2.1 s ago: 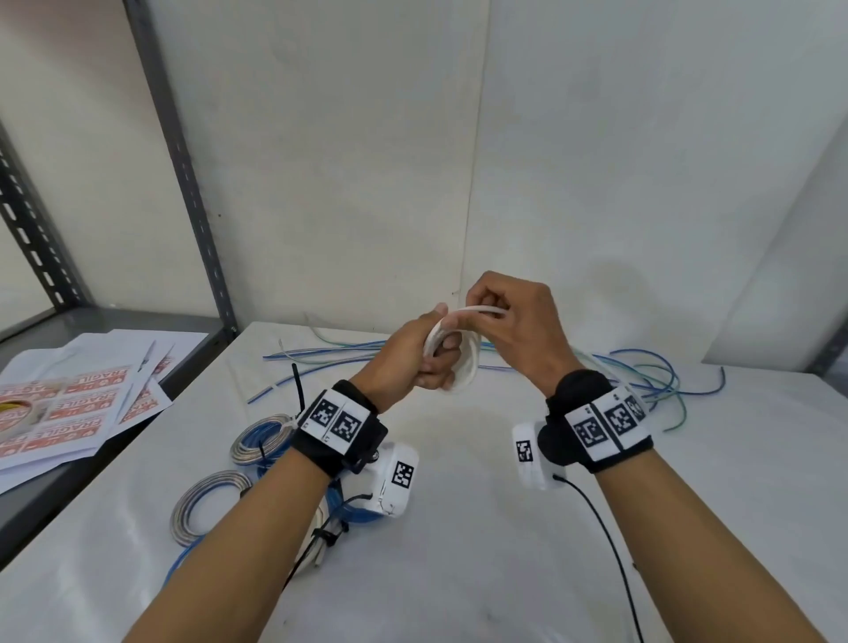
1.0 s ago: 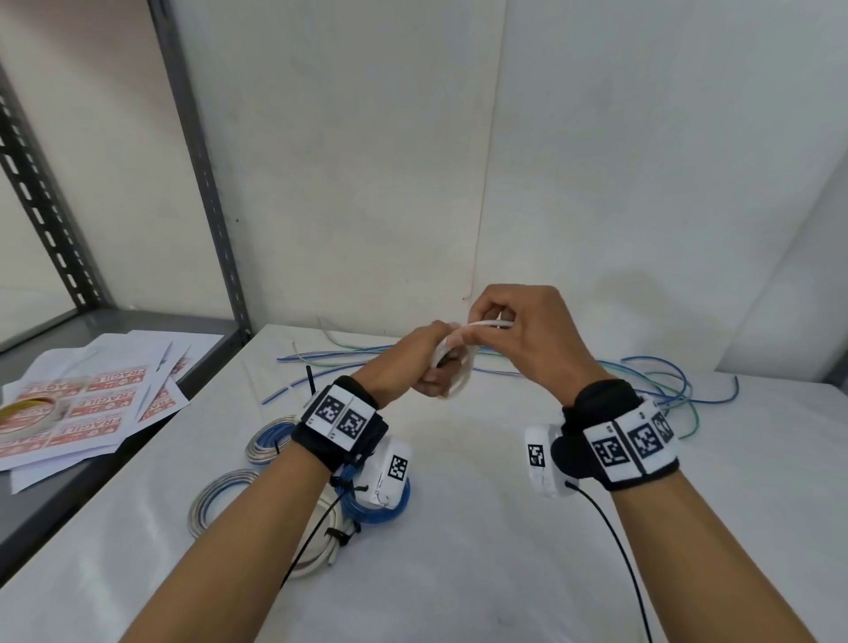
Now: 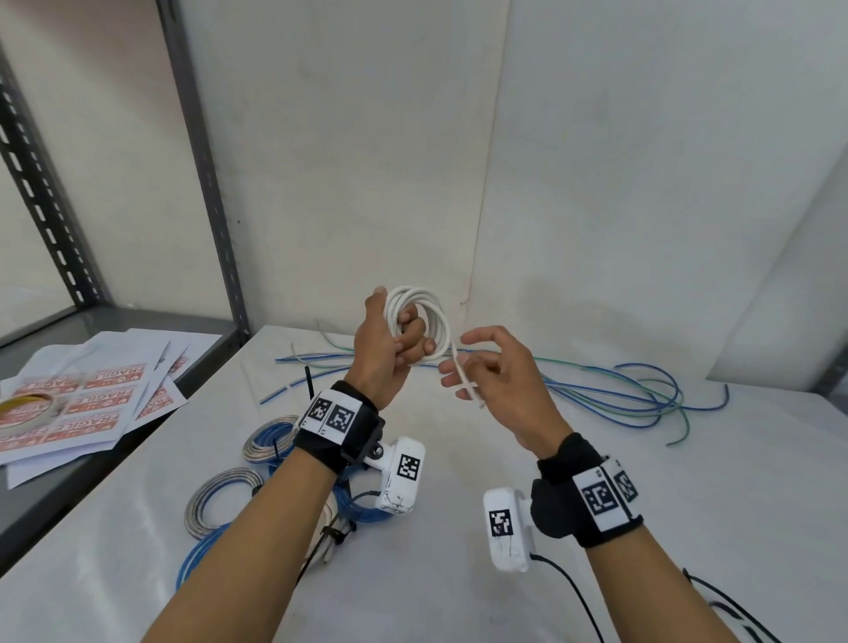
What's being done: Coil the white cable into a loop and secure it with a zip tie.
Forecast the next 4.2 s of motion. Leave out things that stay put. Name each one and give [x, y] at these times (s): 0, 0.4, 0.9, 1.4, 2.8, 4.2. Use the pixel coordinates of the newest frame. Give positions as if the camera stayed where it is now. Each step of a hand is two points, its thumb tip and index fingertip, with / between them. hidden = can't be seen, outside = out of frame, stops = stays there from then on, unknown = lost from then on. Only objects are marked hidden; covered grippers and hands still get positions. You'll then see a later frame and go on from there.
white cable: [419, 322] [422, 326] [436, 334] [429, 349] [461, 356] [467, 368]
left hand: [384, 290]/[403, 324] [383, 299]/[405, 329] [410, 326]/[410, 340] [405, 335]/[404, 351] [453, 355]/[453, 356] [450, 368]/[454, 358]
right hand: [464, 352]/[459, 345] [462, 354]/[460, 347] [459, 341]/[463, 329] [479, 339]/[458, 307] [484, 334]/[485, 335] [488, 351]/[486, 343]

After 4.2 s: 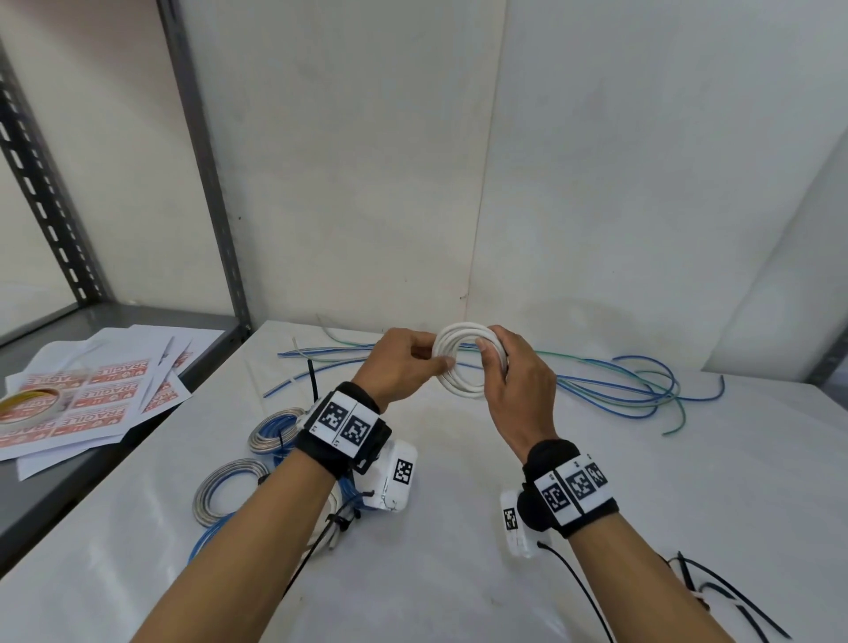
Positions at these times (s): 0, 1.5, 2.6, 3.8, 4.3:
white cable: [468, 359] [454, 362] [445, 391] [446, 338] [475, 392]
left hand: [451, 359]/[454, 350] [459, 352]/[460, 364] [465, 324]/[451, 381] [415, 330]/[430, 349] [490, 342]/[478, 375]
right hand: [488, 343]/[486, 334] [480, 347]/[477, 335] [456, 363]/[450, 357] [471, 340]/[467, 318] [500, 372]/[483, 350]

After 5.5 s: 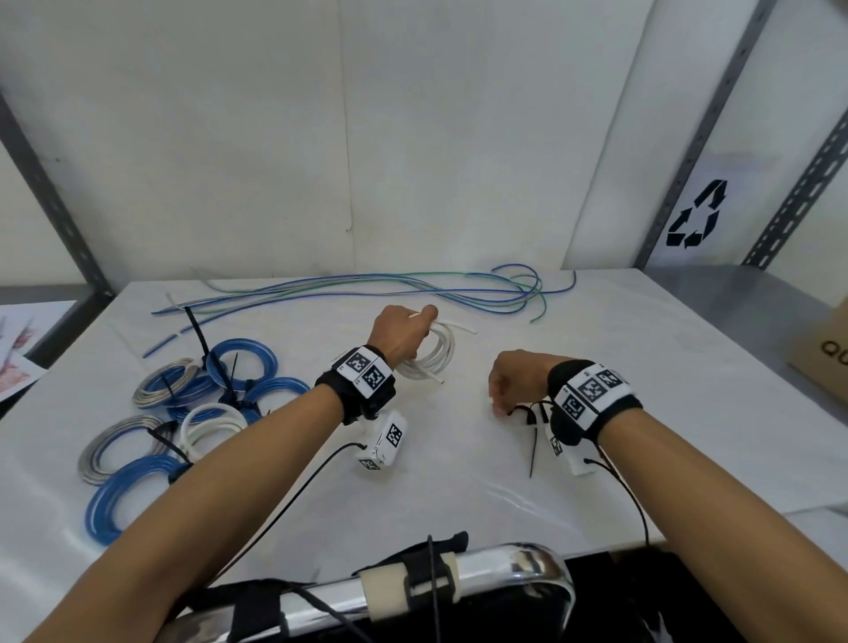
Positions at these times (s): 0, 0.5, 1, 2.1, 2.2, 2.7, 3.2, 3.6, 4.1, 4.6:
white cable: [428, 350] [402, 322] [399, 327] [366, 313] [362, 311] [362, 319] [361, 319] [365, 316] [364, 318] [368, 322]
white zip tie: hidden hidden hidden hidden hidden hidden [349, 274] [359, 289] hidden hidden
left hand: [434, 307]/[424, 337] [389, 291]/[386, 311] [386, 295]/[384, 314] [350, 276]/[361, 304] [350, 273]/[363, 299] [352, 275]/[343, 306] [355, 280]/[353, 309] [353, 277]/[349, 311] [360, 282]/[359, 310] [362, 276]/[368, 302]
right hand: [506, 409]/[503, 409] [495, 402]/[496, 394] [469, 423]/[484, 412] [371, 300]/[369, 289] [372, 297]/[372, 294] [369, 329]/[370, 268] [365, 321]/[365, 278] [367, 313]/[369, 291] [367, 317]/[374, 306] [367, 320]/[395, 307]

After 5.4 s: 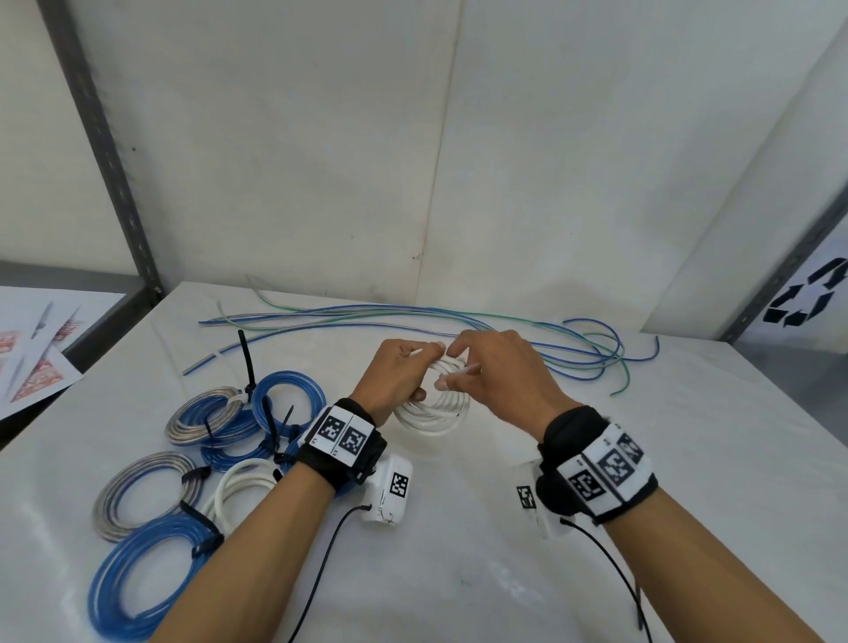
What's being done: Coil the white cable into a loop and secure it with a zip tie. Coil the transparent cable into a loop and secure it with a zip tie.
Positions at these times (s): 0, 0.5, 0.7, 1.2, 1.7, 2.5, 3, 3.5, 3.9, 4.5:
white cable: [433, 399] [428, 376] [417, 366] [410, 362] [415, 365] [420, 364] [435, 378] [438, 402] [452, 414] hidden
white zip tie: [448, 367] [444, 338] [436, 332] [421, 324] [426, 325] [429, 323] [449, 329] [453, 335] [459, 338] hidden
left hand: [439, 344]/[427, 372] [427, 324]/[434, 345] [413, 324]/[424, 333] [409, 312]/[413, 327] [412, 315]/[416, 330] [424, 319]/[428, 323] [431, 329]/[439, 338] [451, 346]/[443, 362] [458, 354]/[452, 372] [364, 434]/[368, 403]
right hand: [435, 378]/[452, 361] [454, 312]/[455, 313] [444, 308]/[430, 322] [426, 330]/[422, 344] [428, 332]/[437, 352] [436, 310]/[437, 329] [453, 292]/[456, 298] [458, 305]/[455, 316] [462, 309]/[458, 321] [413, 370]/[397, 378]

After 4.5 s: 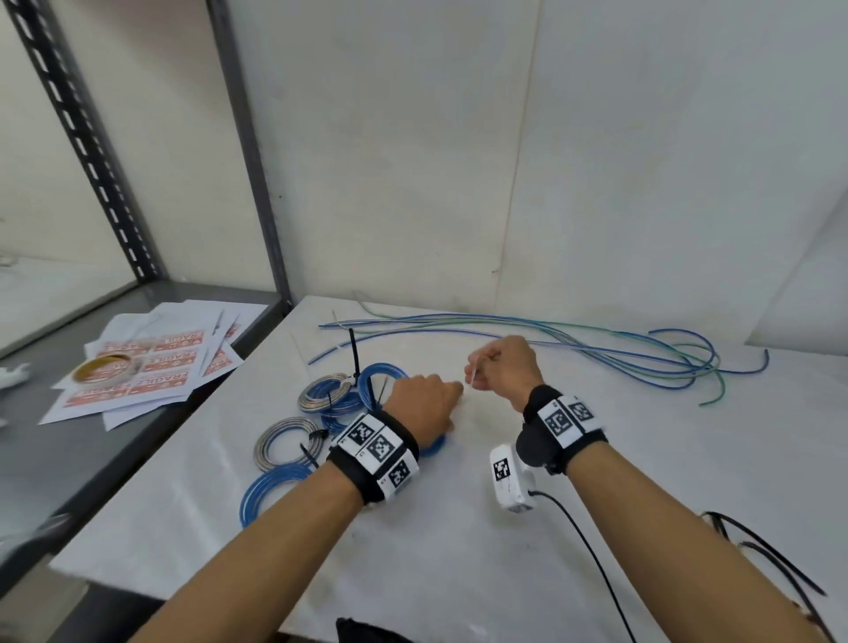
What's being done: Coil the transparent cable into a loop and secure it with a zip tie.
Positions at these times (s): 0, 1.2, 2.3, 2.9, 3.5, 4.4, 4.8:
transparent bluish cable: [450, 331] [513, 347] [490, 237] [477, 265] [500, 293] [469, 312] [494, 333]
left hand: [445, 414]/[449, 389] [488, 354]/[485, 340] [423, 240]/[434, 252] [433, 301]/[441, 302] [477, 298]/[504, 309] [450, 271]/[431, 302] [475, 291]/[449, 320]
right hand: [488, 364]/[474, 369] [540, 350]/[539, 343] [534, 344]/[529, 337] [513, 320]/[503, 324] [526, 309]/[515, 305] [511, 356]/[508, 361] [510, 338]/[504, 330]

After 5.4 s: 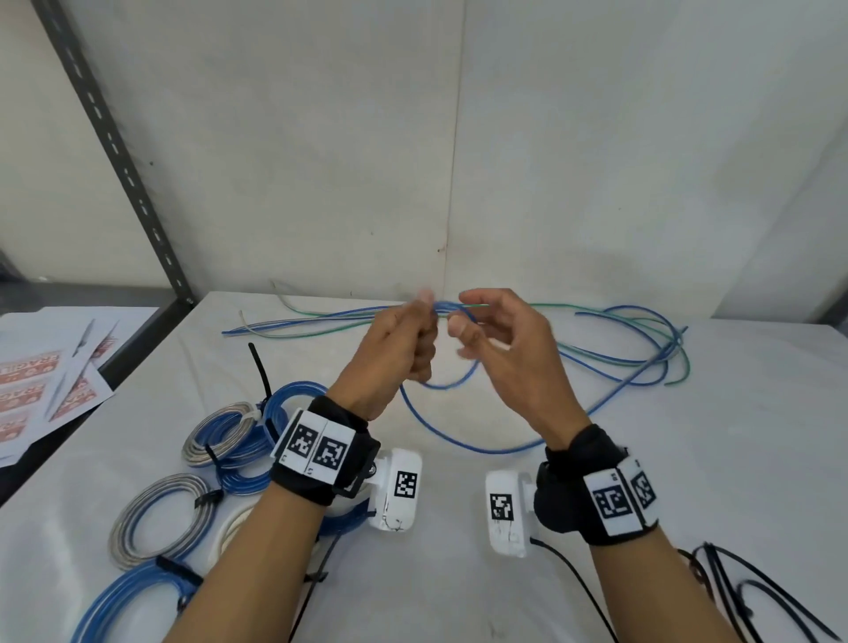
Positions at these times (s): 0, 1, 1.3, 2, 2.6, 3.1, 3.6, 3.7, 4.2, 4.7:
transparent bluish cable: [450, 365] [418, 317] [406, 313] [416, 340] [444, 364] [437, 341] [434, 371] [428, 366] [416, 328] [444, 375]
left hand: [429, 291]/[411, 331] [380, 271]/[387, 307] [362, 275]/[383, 296] [395, 298]/[399, 322] [454, 318]/[441, 360] [420, 279]/[409, 326] [442, 309]/[410, 347] [442, 304]/[407, 341] [401, 273]/[376, 315] [440, 307]/[421, 354]
right hand: [448, 324]/[458, 309] [455, 345]/[449, 350] [446, 353]/[440, 357] [431, 359]/[422, 357] [468, 330]/[463, 357] [458, 314]/[448, 314] [472, 319]/[467, 331] [480, 305]/[474, 318] [452, 315]/[454, 328] [453, 341]/[448, 340]

